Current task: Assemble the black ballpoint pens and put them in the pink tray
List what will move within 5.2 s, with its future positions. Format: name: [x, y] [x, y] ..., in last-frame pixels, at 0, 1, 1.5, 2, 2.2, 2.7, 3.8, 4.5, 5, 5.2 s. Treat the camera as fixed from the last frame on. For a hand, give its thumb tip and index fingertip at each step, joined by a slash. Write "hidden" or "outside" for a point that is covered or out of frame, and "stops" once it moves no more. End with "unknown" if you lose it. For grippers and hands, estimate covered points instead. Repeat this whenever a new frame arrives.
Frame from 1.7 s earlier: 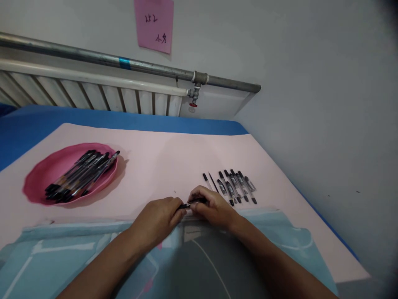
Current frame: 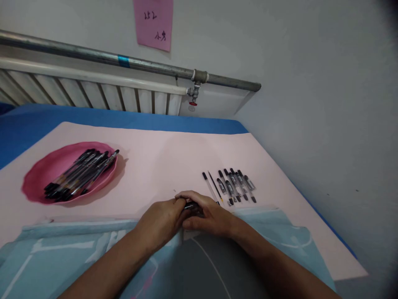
black ballpoint pen: [187, 207] [176, 194] [122, 159] [97, 156] [104, 157] hidden hidden hidden hidden hidden
clear pen barrel with black ends: [210, 188] [210, 188] [210, 188] [210, 188] [210, 188] [210, 188] [181, 203] [173, 216] [178, 208] [178, 209]
thin black ink refill: [215, 186] [215, 186] [215, 186] [215, 186] [215, 186] [215, 186] [215, 186] [206, 189] [217, 181] [217, 182]
left hand: [189, 210]/[188, 206] [177, 198]/[180, 193] [126, 162]/[128, 155] [95, 158]/[94, 157] [105, 155]/[105, 151] [116, 159]/[116, 157] [183, 185]/[184, 190] [189, 193]/[186, 202] [194, 199]/[194, 198] [194, 200]/[195, 198]
right hand: [185, 226]/[176, 197] [185, 207]/[182, 186] [188, 200]/[184, 188] [186, 205]/[181, 196] [186, 206]/[180, 197] [221, 176]/[217, 176] [191, 207]/[188, 203] [217, 195]/[211, 190] [214, 179]/[217, 179] [215, 179]/[217, 180]

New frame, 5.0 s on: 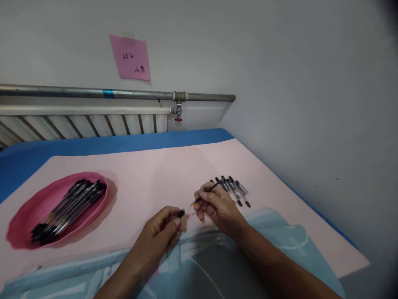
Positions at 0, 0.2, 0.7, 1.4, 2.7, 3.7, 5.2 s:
thin black ink refill: [205, 194] [205, 194] [203, 198] [183, 215] hidden hidden hidden
small pen tip cone: hidden hidden hidden hidden hidden [190, 220] [186, 229]
left hand: [183, 217]/[185, 215] [183, 217]/[186, 214] [184, 220]/[187, 218] [184, 219]/[187, 224] [178, 215]/[178, 224] [186, 226]/[188, 234] [185, 237]/[187, 242]
right hand: [200, 193]/[204, 191] [201, 192]/[203, 193] [195, 201]/[197, 204] [189, 210]/[182, 211] [220, 205]/[217, 207] [193, 222]/[190, 219] [185, 227]/[195, 237]

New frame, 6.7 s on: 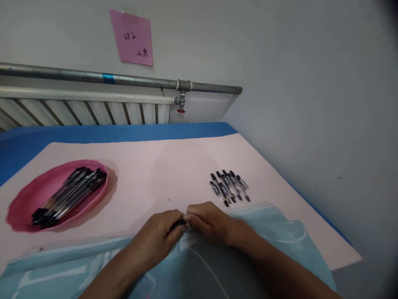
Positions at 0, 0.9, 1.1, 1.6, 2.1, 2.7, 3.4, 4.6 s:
clear and black pen cap: [215, 189] [215, 189] [215, 189] [215, 189] [215, 189] [215, 186] [208, 194] [190, 207]
left hand: [185, 227]/[184, 232] [184, 226]/[184, 232] [182, 225]/[182, 230] [184, 224]/[183, 231] [182, 223]/[180, 229] [181, 221]/[180, 226] [181, 221]/[179, 225] unknown
right hand: [185, 218]/[196, 227] [186, 218]/[195, 227] [185, 216]/[194, 227] [186, 221]/[187, 225] [186, 217]/[186, 221] [215, 187]/[216, 189] [212, 197]/[210, 197] [192, 206]/[192, 200]

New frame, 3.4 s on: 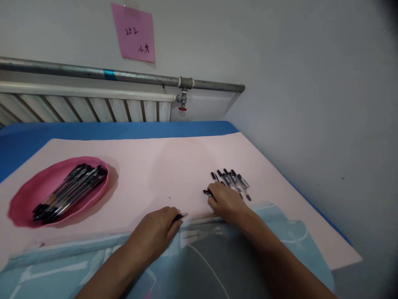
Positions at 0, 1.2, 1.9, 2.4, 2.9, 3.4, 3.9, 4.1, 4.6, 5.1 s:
clear and black pen cap: [209, 193] [191, 205] [186, 213] [184, 212] [182, 213] stops
right hand: [213, 195]/[211, 195] [193, 205]/[193, 198] [187, 217]/[180, 213] [187, 214]/[183, 214] [187, 216]/[178, 215] [186, 216]/[177, 214] [186, 216]/[177, 212] [186, 216]/[177, 213] [185, 217]/[177, 216] [185, 217]/[178, 216]

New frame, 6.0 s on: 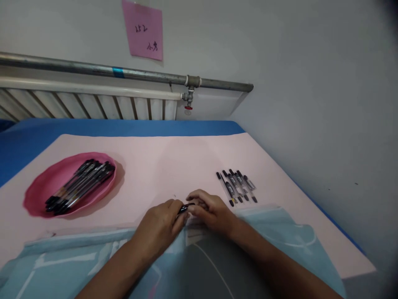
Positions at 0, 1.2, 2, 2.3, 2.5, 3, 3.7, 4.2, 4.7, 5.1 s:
clear pen barrel with black ends: [178, 213] [102, 171] hidden hidden hidden hidden hidden hidden hidden hidden
clear pen barrel with black ends: [225, 189] [217, 189] [180, 210] [184, 216] [184, 217] [175, 218] [180, 215] [180, 215] [179, 217] [176, 215]
thin black ink refill: hidden [226, 179] [225, 180] [225, 180] [223, 182] [213, 186] [214, 187] [215, 187] [204, 201] [189, 206]
left hand: [185, 213]/[184, 214] [131, 176]/[129, 173] [176, 190]/[176, 197] [181, 195]/[179, 206] [181, 196]/[178, 210] [180, 194]/[183, 190] [194, 213]/[198, 215] [194, 213]/[196, 219] [195, 212]/[199, 219] [191, 210]/[195, 213]
right hand: [191, 207]/[188, 202] [223, 194]/[218, 189] [223, 186]/[221, 184] [227, 189]/[225, 188] [228, 191]/[223, 188] [215, 194]/[211, 190] [212, 189]/[212, 188] [212, 191]/[211, 189] [199, 208]/[197, 204] [206, 194]/[200, 190]

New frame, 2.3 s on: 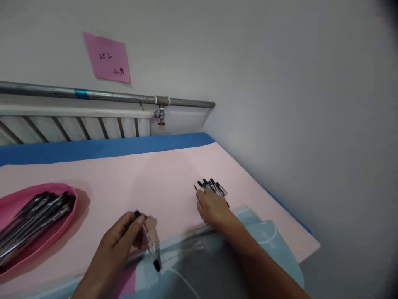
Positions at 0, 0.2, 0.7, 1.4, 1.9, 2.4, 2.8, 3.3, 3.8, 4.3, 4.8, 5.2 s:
clear pen barrel with black ends: [148, 241] [148, 243] [138, 247] [144, 241] [144, 242] [143, 244] [141, 242] [143, 241] stops
thin black ink refill: [197, 191] [196, 193] [184, 200] [181, 202] [182, 202] [172, 218] [157, 227] stops
clear and black pen cap: [203, 203] [203, 203] [203, 203] [203, 203] [203, 203] [203, 203] [203, 203] [201, 202] [199, 202] [184, 212] stops
small pen tip cone: hidden hidden hidden hidden hidden hidden hidden hidden hidden hidden [206, 210] [172, 218]
left hand: [148, 217]/[148, 230] [148, 218]/[146, 234] [146, 217]/[153, 211] [161, 234]/[168, 235] [162, 235]/[166, 240] [162, 233]/[169, 239] [159, 231]/[166, 234] [160, 232]/[164, 236] [161, 232]/[165, 233] [161, 233]/[164, 238] [160, 232]/[164, 236] [162, 233]/[167, 236]
right hand: [200, 200]/[199, 198] [201, 202]/[198, 199] [187, 207]/[183, 204] [179, 205]/[180, 203] [180, 207]/[180, 204] [168, 227]/[167, 223] [175, 211]/[170, 207] [189, 198]/[188, 200] [202, 199]/[199, 200] [212, 204]/[211, 206] [211, 212]/[207, 214] [175, 216]/[174, 215]

